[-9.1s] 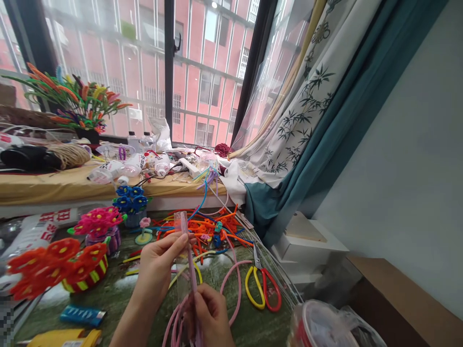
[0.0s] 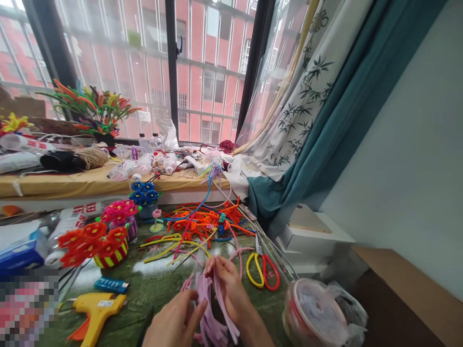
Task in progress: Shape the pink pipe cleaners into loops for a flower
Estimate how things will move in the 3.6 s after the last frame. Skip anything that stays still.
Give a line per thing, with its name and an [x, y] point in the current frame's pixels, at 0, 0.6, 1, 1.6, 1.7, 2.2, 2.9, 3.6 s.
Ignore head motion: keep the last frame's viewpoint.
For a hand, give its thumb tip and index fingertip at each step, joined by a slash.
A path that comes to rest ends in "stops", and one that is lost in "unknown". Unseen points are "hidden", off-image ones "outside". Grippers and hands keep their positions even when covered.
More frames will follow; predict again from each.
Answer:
bundle of pale lilac pipe cleaners: [209, 308] [209, 296] [214, 294] stops
bunch of pink pipe cleaners: [187, 287] [187, 287] [187, 299] [189, 322] [187, 318] [191, 309] hidden hidden
long pink pipe cleaner: [238, 254] [238, 254] [227, 267] [233, 260] [233, 258] [240, 249] [230, 243] [215, 263]
left hand: [206, 299]/[206, 303] [203, 279]/[197, 297] [205, 283]/[205, 297] [194, 279]/[189, 303] [194, 279]/[187, 305] [203, 287]/[199, 313] [221, 266]/[219, 257] [213, 249]/[209, 254]
right hand: [216, 258]/[212, 269] [223, 254]/[219, 256] [227, 273]/[232, 283] [229, 272]/[231, 276] [231, 274]/[230, 278] [240, 268]/[238, 260] [229, 258]/[225, 260] [237, 251]/[233, 245]

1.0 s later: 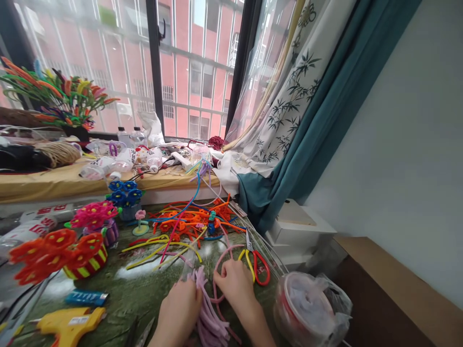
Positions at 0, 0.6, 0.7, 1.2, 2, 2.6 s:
bunch of pink pipe cleaners: [173, 329] [177, 331] [174, 328] [178, 318] hidden hidden
long pink pipe cleaner: [217, 268] [224, 260] [224, 258] [231, 248] [220, 244] [204, 267]
left hand: [194, 287]/[195, 301] [182, 284]/[177, 310] [182, 285]/[175, 312] [192, 292]/[189, 320] [211, 269]/[209, 258] [203, 251]/[198, 256]
right hand: [218, 274]/[223, 284] [220, 272]/[222, 276] [222, 274]/[221, 278] [230, 267]/[229, 259] [219, 259]/[215, 262] [227, 250]/[224, 244]

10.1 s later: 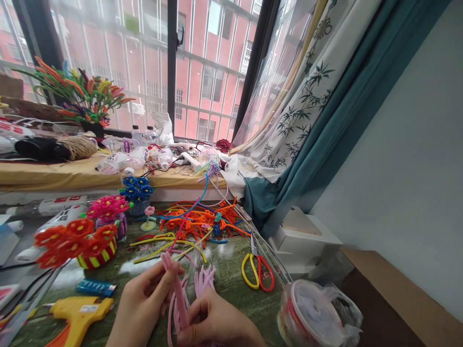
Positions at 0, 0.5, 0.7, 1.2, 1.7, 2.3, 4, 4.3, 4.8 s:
bunch of pink pipe cleaners: [179, 301] [180, 301] [180, 301] [180, 304] [178, 305] [178, 305] [182, 309] [182, 312] [178, 299]
left hand: [185, 271]/[177, 281] [181, 268]/[175, 289] [178, 270]/[173, 296] [189, 276]/[180, 289] [189, 275]/[170, 299] [183, 274]/[167, 298] [189, 282]/[184, 283] [192, 290]/[188, 289] [195, 302]/[182, 320]
right hand: outside [176, 346]/outside outside outside outside outside outside outside outside

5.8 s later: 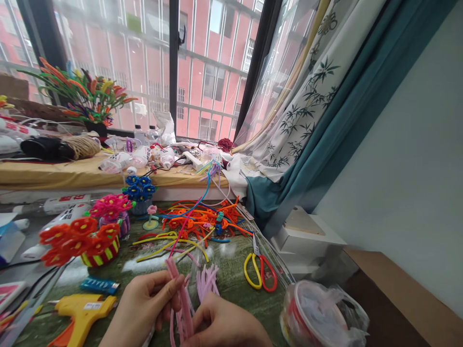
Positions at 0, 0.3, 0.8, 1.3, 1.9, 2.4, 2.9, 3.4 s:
bunch of pink pipe cleaners: [183, 305] [183, 305] [183, 308] [181, 312] [183, 312] [182, 312] [183, 314] [183, 317]
left hand: [193, 283]/[178, 304] [194, 282]/[177, 308] [196, 280]/[186, 296] [191, 279]/[176, 303] [190, 279]/[175, 314] [188, 283]/[174, 318] [188, 285]/[174, 321] [192, 288]/[177, 321]

